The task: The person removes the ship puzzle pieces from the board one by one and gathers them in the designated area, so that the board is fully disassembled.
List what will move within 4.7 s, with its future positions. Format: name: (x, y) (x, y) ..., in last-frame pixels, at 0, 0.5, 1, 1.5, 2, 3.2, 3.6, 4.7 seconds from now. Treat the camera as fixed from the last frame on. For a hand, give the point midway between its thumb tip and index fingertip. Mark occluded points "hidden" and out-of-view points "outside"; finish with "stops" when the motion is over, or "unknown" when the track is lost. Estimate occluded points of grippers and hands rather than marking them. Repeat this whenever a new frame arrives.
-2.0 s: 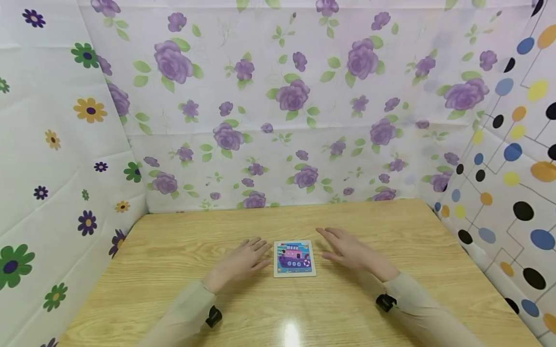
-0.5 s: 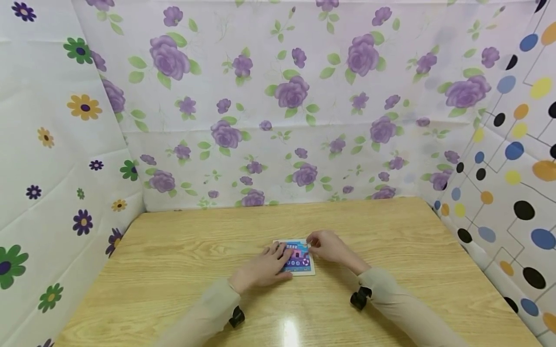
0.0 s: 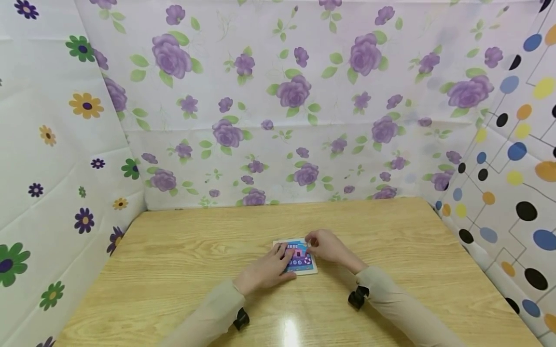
light blue puzzle piece: (302, 245) (303, 245) (303, 245) (304, 243) (307, 241) (321, 240) stops
right hand: (302, 244) (301, 245) (301, 243) (301, 239) (305, 235) (320, 233) stops

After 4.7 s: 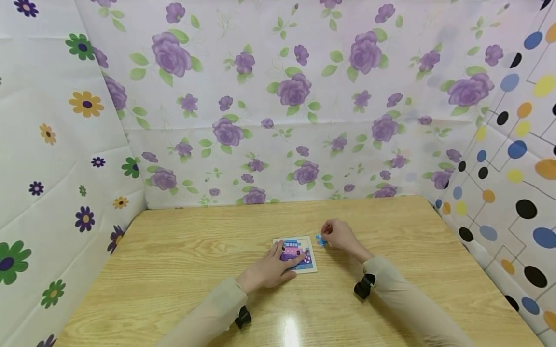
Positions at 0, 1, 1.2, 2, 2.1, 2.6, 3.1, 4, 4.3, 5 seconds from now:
blue puzzle piece with ship windows: (292, 244) (292, 244) (292, 244) (291, 244) (291, 244) (291, 243) (292, 240) (310, 237) (317, 236) (333, 235)
right hand: (318, 233) (302, 237) (297, 240) (294, 243) (293, 243) (294, 241) (296, 238) (313, 231) (319, 230) (334, 230)

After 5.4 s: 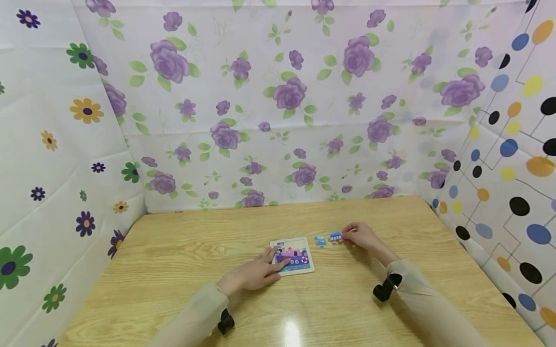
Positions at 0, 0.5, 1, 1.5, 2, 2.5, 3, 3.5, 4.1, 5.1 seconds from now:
right hand: (337, 232) (337, 234) (337, 236) (337, 236) (336, 231) (324, 229) (307, 233) (293, 238) (282, 242) (277, 245)

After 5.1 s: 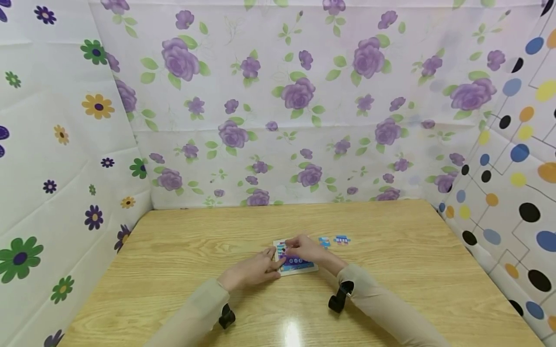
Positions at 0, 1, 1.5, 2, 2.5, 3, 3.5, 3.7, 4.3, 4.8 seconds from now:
blue and white striped puzzle piece: (281, 248) (281, 247) (287, 242) (302, 235) (317, 233) (335, 229) (350, 229) (354, 232) (361, 237) (360, 238)
right hand: (281, 244) (281, 239) (287, 235) (301, 229) (317, 229) (334, 224) (348, 223) (351, 226) (356, 231) (355, 231)

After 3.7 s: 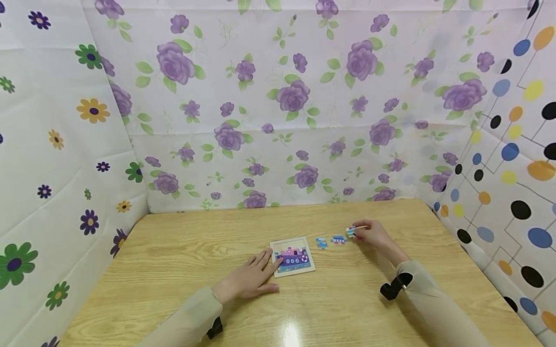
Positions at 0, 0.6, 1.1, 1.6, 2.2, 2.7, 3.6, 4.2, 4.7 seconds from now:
purple and pink puzzle piece with dark spot: (301, 253) (301, 253) (301, 253) (301, 253) (301, 253) (301, 253) (306, 247) (322, 250) (324, 257)
right hand: (348, 226) (353, 232) (351, 231) (328, 233) (302, 248) (301, 251) (306, 243) (322, 245) (323, 251)

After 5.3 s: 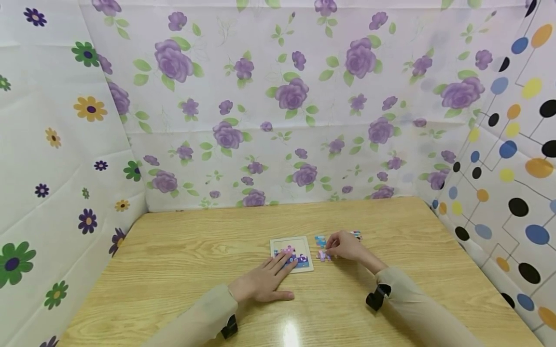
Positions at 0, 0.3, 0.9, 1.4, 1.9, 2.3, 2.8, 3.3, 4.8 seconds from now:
pink puzzle piece: (289, 250) (289, 250) (289, 250) (289, 250) (289, 250) (289, 250) (289, 250) (288, 251) (304, 243)
right hand: (322, 249) (323, 249) (316, 247) (303, 247) (298, 254) (298, 254) (294, 251) (286, 248) (300, 237)

